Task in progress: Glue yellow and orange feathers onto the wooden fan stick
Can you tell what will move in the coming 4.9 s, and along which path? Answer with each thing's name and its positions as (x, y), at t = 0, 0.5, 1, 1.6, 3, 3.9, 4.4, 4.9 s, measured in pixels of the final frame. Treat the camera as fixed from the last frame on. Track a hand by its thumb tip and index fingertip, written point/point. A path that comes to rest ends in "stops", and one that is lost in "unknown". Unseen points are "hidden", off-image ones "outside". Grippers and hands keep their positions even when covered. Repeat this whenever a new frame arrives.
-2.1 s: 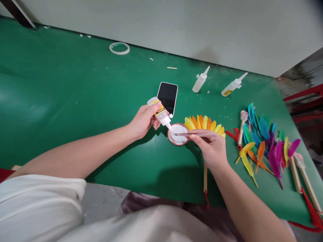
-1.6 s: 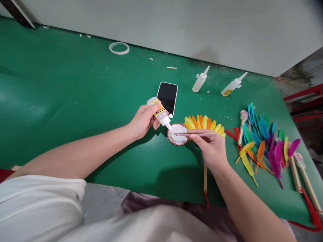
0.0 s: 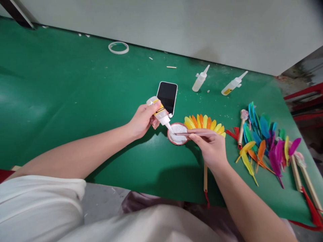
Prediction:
metal tweezers: (194, 134) (194, 133) (196, 133) (203, 130) (237, 135) (236, 135) (236, 135) (235, 138)
right hand: (189, 134)/(188, 134) (189, 134)/(189, 134) (191, 133)/(190, 133) (198, 130)/(198, 128) (231, 134)/(227, 132) (229, 134)/(226, 131) (230, 134)/(227, 132) (229, 137)/(225, 132)

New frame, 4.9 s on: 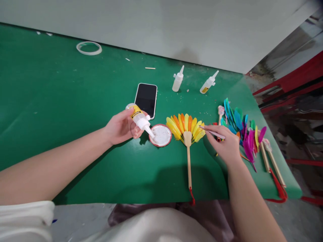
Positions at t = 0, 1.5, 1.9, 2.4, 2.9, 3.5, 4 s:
left hand: (136, 109)/(147, 117) (137, 109)/(147, 117) (136, 109)/(147, 117) (137, 109)/(147, 117) (137, 108)/(147, 117) (137, 108)/(147, 118) (130, 98)/(148, 112)
right hand: (207, 133)/(203, 129) (208, 136)/(202, 133) stops

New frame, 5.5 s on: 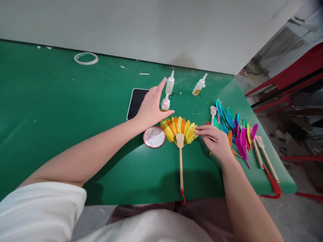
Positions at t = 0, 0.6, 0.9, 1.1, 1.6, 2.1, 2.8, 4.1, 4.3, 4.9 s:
metal tweezers: (206, 135) (205, 135) (205, 135) (205, 135) (205, 135) (205, 134) (205, 134) (204, 134) (194, 127) (183, 122)
left hand: (171, 111)/(168, 82) (190, 131)/(185, 131) (189, 132)/(186, 131) (189, 132)/(187, 131) (188, 131)/(187, 131) (188, 131)/(187, 131) (188, 130)/(185, 132) (197, 130)/(195, 130) (196, 129)/(196, 128) (190, 125)/(188, 124)
right hand: (203, 135)/(195, 135) (203, 135)/(195, 135) (204, 135)/(195, 134) (204, 135)/(195, 134) (204, 134)/(195, 134) (203, 134)/(195, 134) (203, 134)/(194, 133) (204, 133)/(197, 130) (216, 131)/(209, 126) (214, 149)/(224, 153)

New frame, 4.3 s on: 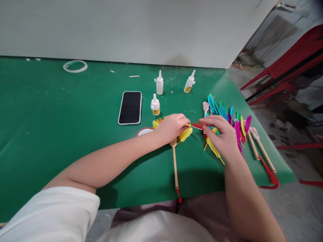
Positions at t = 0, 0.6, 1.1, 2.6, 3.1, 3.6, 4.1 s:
metal tweezers: (186, 125) (174, 121) (173, 123) stops
yellow feather: (210, 136) (211, 136) (218, 134) (200, 125) stops
left hand: (188, 127)/(189, 126) (180, 123)/(178, 122) (180, 126)/(177, 125) stops
right hand: (206, 127)/(200, 122) (208, 145)/(218, 148) (222, 127)/(224, 135) (193, 126)/(191, 126) stops

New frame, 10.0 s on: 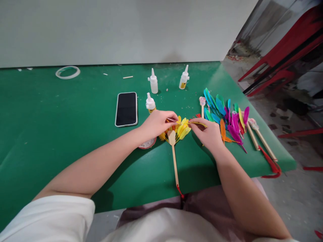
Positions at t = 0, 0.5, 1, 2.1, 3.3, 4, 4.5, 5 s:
metal tweezers: (173, 120) (172, 119) (171, 119) (173, 120) (172, 119) (172, 119) (172, 119) (171, 111)
left hand: (176, 123)/(178, 123) (176, 122)/(177, 121) (176, 122)/(177, 122) (177, 123)/(178, 122) (177, 122)/(178, 121) (177, 122)/(178, 121) (177, 122)/(178, 122) (175, 113)/(176, 111)
right hand: (191, 125)/(187, 124) (192, 125)/(188, 123) (192, 124)/(189, 123) (192, 123)/(189, 123) (191, 124)/(189, 123) (192, 123)/(189, 122) (193, 123)/(190, 122) (199, 120)/(195, 116)

